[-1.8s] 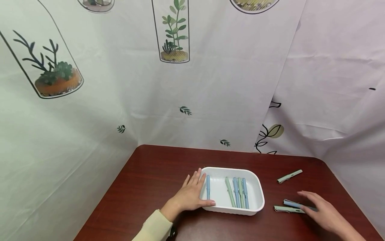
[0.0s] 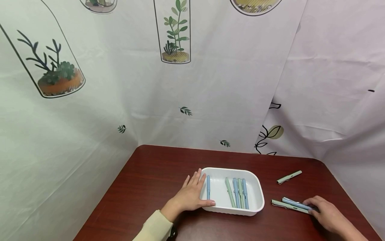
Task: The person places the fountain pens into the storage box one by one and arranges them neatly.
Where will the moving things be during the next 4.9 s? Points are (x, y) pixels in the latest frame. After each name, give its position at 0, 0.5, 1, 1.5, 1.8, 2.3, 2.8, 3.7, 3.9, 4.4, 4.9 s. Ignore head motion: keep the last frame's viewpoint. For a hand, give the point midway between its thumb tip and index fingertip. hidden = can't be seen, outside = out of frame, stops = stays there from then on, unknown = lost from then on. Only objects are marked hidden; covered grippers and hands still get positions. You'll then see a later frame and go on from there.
blue fountain pen: (300, 206) (296, 197) (288, 192) (284, 192) (282, 189) (272, 191) (266, 193) (253, 189) (250, 189) (243, 190) (237, 190)
right hand: (307, 211) (304, 201) (293, 199) (283, 197) (282, 192) (273, 192) (266, 194) (252, 189) (249, 189) (242, 190) (235, 190)

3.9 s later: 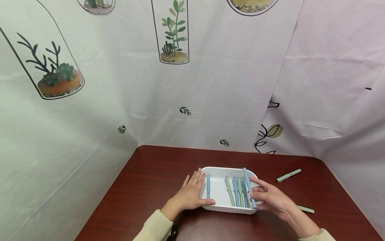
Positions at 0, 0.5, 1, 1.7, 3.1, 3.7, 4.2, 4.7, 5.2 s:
blue fountain pen: (250, 188) (243, 188) (237, 188) (230, 189) (220, 189) (218, 190) (216, 190) stops
right hand: (249, 187) (241, 189) (234, 189) (228, 189) (218, 192) (216, 192) (213, 192) stops

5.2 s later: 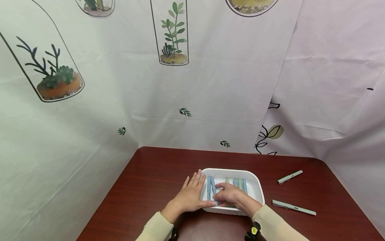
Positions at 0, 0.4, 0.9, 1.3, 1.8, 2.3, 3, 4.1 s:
right hand: (212, 196) (214, 197) (216, 195) (223, 192) (235, 188) (253, 187) (278, 196) (296, 205)

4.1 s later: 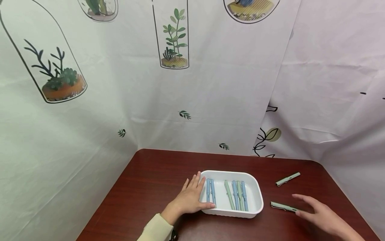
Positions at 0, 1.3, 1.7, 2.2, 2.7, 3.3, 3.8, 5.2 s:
pale green fountain pen: (292, 210) (291, 209) (290, 208) (290, 206) (289, 201) (282, 197) (268, 196) (235, 192)
right hand: (294, 206) (294, 211) (296, 212) (297, 213) (296, 212) (281, 207) (267, 204) (234, 198)

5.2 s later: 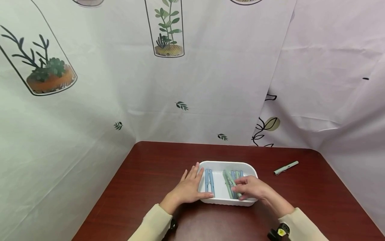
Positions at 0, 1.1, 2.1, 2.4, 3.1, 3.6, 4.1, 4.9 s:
pale green fountain pen: (233, 183) (223, 183) (218, 184) stops
right hand: (232, 189) (220, 189) (215, 190) (214, 189) (222, 182) (239, 168) (258, 164) (277, 166)

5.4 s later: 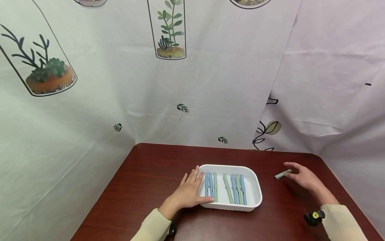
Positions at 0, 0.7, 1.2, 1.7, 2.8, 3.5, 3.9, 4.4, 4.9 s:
pale green fountain pen: (287, 172) (286, 173) (286, 173) (283, 176) (284, 171) (273, 170) (267, 172) (260, 176) (250, 179)
right hand: (285, 171) (285, 175) (286, 176) (288, 179) (282, 170) (273, 168) (266, 170) (259, 174) (249, 177)

